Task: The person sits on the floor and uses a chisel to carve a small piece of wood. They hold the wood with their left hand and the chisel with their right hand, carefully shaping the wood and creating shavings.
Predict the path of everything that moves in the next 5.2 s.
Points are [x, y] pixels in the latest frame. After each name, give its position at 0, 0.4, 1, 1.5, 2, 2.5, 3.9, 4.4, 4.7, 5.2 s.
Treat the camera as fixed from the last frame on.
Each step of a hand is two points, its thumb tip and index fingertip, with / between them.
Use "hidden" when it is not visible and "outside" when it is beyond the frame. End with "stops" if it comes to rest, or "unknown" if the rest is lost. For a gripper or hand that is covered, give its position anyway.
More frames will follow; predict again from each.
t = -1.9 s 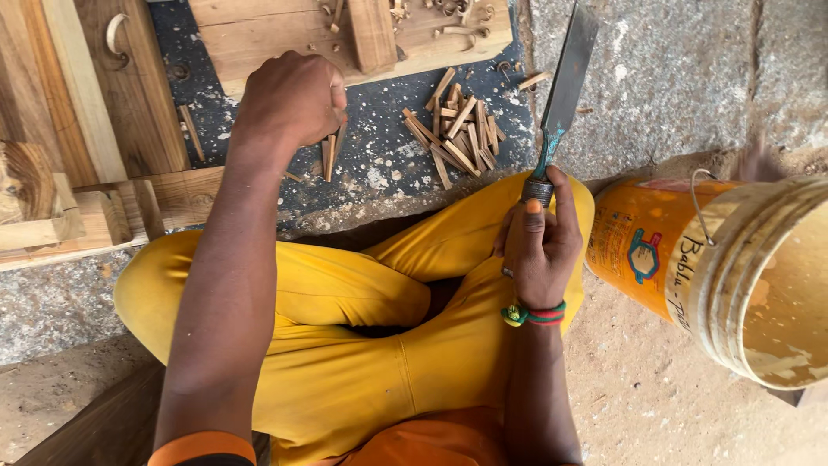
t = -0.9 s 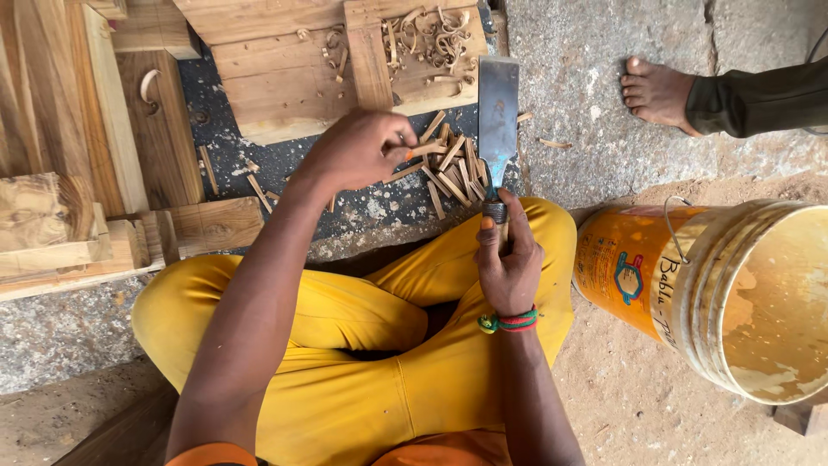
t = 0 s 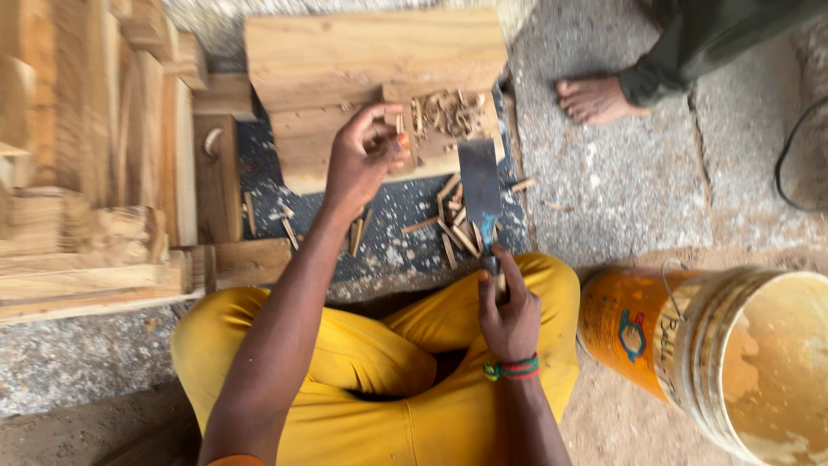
wide chisel with blue neck: [486, 227] [468, 238] [462, 252] [467, 239] [455, 226] [426, 213] stops
small wooden peg: [400, 126] [379, 137] [387, 148] [390, 135] [392, 122] [395, 108] [389, 113] [392, 122] stops
left hand: [404, 145]/[402, 113] [392, 141]/[391, 128] [393, 169]/[401, 162] [396, 149]/[398, 128] [372, 143]/[397, 127] [385, 153]/[398, 124] [390, 109]/[388, 94] [387, 108]/[386, 93] [395, 117]/[387, 94] [395, 118]/[388, 97]
right hand: [485, 275]/[497, 249] [470, 284]/[481, 257] [468, 293]/[481, 265] [471, 282]/[482, 255] [448, 273]/[465, 245] [424, 261]/[435, 227] [423, 266]/[435, 237] stops

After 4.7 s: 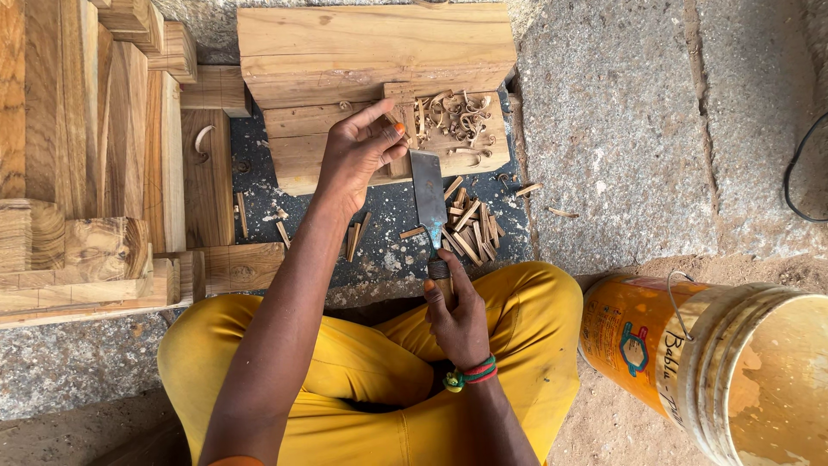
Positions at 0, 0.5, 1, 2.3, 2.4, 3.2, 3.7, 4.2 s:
small wooden peg: [401, 135] [400, 136] [398, 135] [412, 140] [413, 137] [419, 115] [395, 116] [398, 122]
left hand: [400, 129]/[391, 104] [400, 130]/[392, 107] [398, 131]/[391, 103] [418, 141]/[410, 104] [418, 140]/[411, 109] [409, 111]/[388, 93] [385, 144]/[394, 127] [367, 146]/[395, 124]

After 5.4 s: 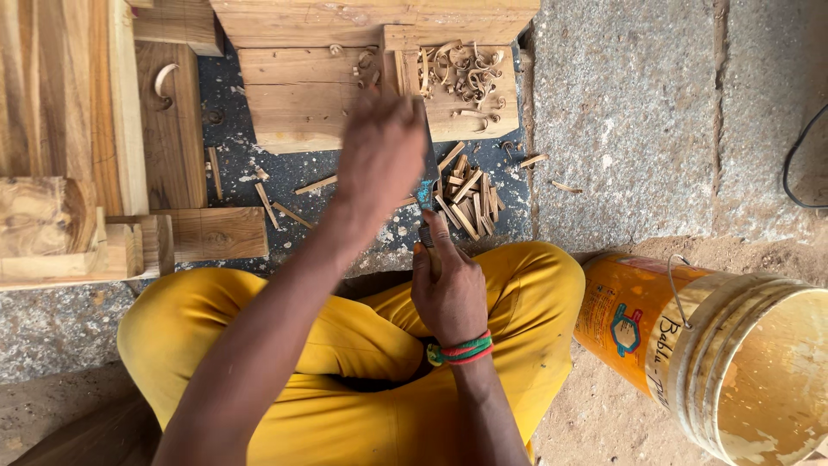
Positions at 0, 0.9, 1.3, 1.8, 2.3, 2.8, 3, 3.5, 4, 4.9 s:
wide chisel with blue neck: [426, 190] [411, 152] [479, 192] [447, 177] [466, 176] [447, 189] stops
left hand: [397, 135]/[402, 115] [408, 146]/[421, 126] [355, 117]/[370, 88] [380, 97]/[399, 67] [387, 99]/[400, 61] [390, 96]/[404, 72] [384, 101]/[397, 81] [398, 95]/[405, 69] [393, 93]/[406, 69] [402, 103]/[403, 83]
right hand: [421, 246]/[431, 208] [402, 206]/[409, 176] [467, 245]/[480, 212] [445, 237]/[455, 205] [459, 231]/[472, 200] [444, 244]/[456, 211] [444, 244]/[456, 213] [440, 252]/[457, 211] stops

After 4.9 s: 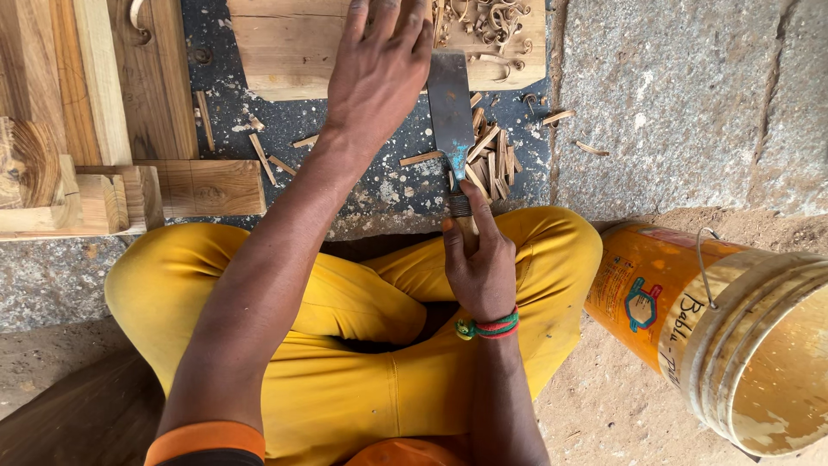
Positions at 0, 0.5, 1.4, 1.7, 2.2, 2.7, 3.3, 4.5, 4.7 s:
wide chisel with blue neck: [455, 157] [455, 156] [433, 147] [433, 148] [434, 147] [433, 147] [447, 155] stops
left hand: [410, 51]/[413, 26] [399, 37]/[426, 18] [376, 53]/outside [378, 54]/outside [376, 52]/outside [376, 52]/outside [391, 48]/[427, 5] [405, 45]/[408, 35] [411, 44]/[414, 22]
right hand: [448, 221]/[466, 182] [448, 222]/[465, 182] [428, 217]/[442, 173] [427, 219]/[442, 177] [429, 218]/[442, 176] [427, 218]/[442, 176] [440, 226]/[456, 183] stops

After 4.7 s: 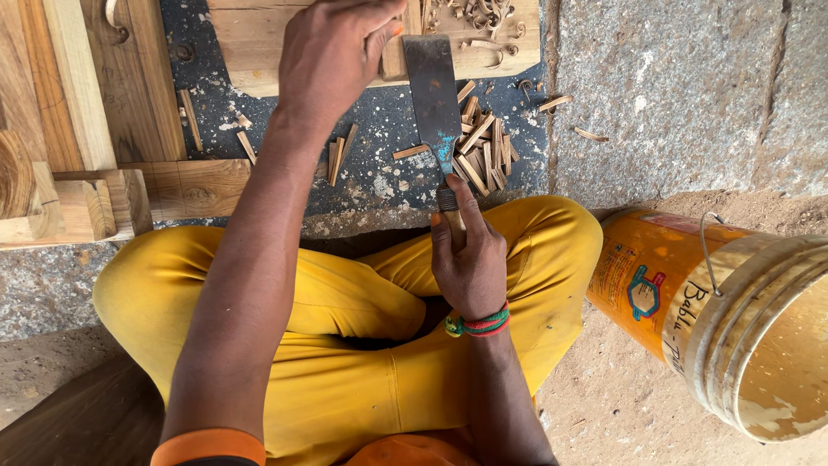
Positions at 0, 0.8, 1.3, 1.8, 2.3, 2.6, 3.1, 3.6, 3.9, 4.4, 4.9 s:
wide chisel with blue neck: [442, 149] [426, 142] [423, 147] [422, 142] [422, 143] [423, 143] [422, 142] [423, 142] [418, 145] [414, 99] [468, 137]
left hand: [398, 30]/[400, 7] [369, 37]/[404, 2] [370, 35]/[402, 3] [375, 32]/[401, 5] [376, 33]/[400, 10] [377, 32]/[402, 6] [373, 33]/[401, 3] [375, 33]/[403, 3] [417, 112]/[416, 90] [407, 65]/[409, 37] [359, 36]/outside
right hand: [439, 219]/[454, 176] [424, 213]/[437, 171] [421, 213]/[433, 168] [419, 213]/[432, 172] [420, 215]/[432, 172] [420, 214]/[432, 173] [420, 214]/[433, 173] [419, 209]/[430, 169] [414, 210]/[431, 169] [408, 160]/[427, 118] [452, 199]/[468, 169]

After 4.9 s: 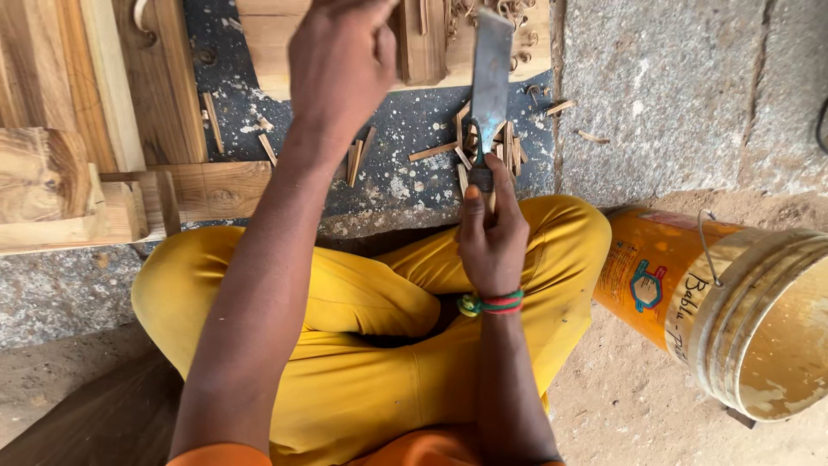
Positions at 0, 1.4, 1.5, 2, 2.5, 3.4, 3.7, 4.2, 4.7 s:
wide chisel with blue neck: [486, 129] [447, 92] [446, 74] [498, 136] [494, 134] [489, 134] stops
small wooden peg: [423, 16] hidden hidden hidden outside outside [415, 6] [419, 8] [422, 9]
left hand: [380, 33]/outside [424, 66]/[437, 40] [423, 54]/[435, 29] [421, 37]/[439, 21] [425, 57]/[440, 33] [425, 40]/[429, 32] [413, 54]/[418, 34] [422, 37]/[427, 7] [428, 50]/[419, 18]
right hand: [472, 189]/[485, 161] [435, 154]/[454, 111] [430, 147]/[451, 104] [484, 195]/[494, 167] [482, 192]/[492, 163] stops

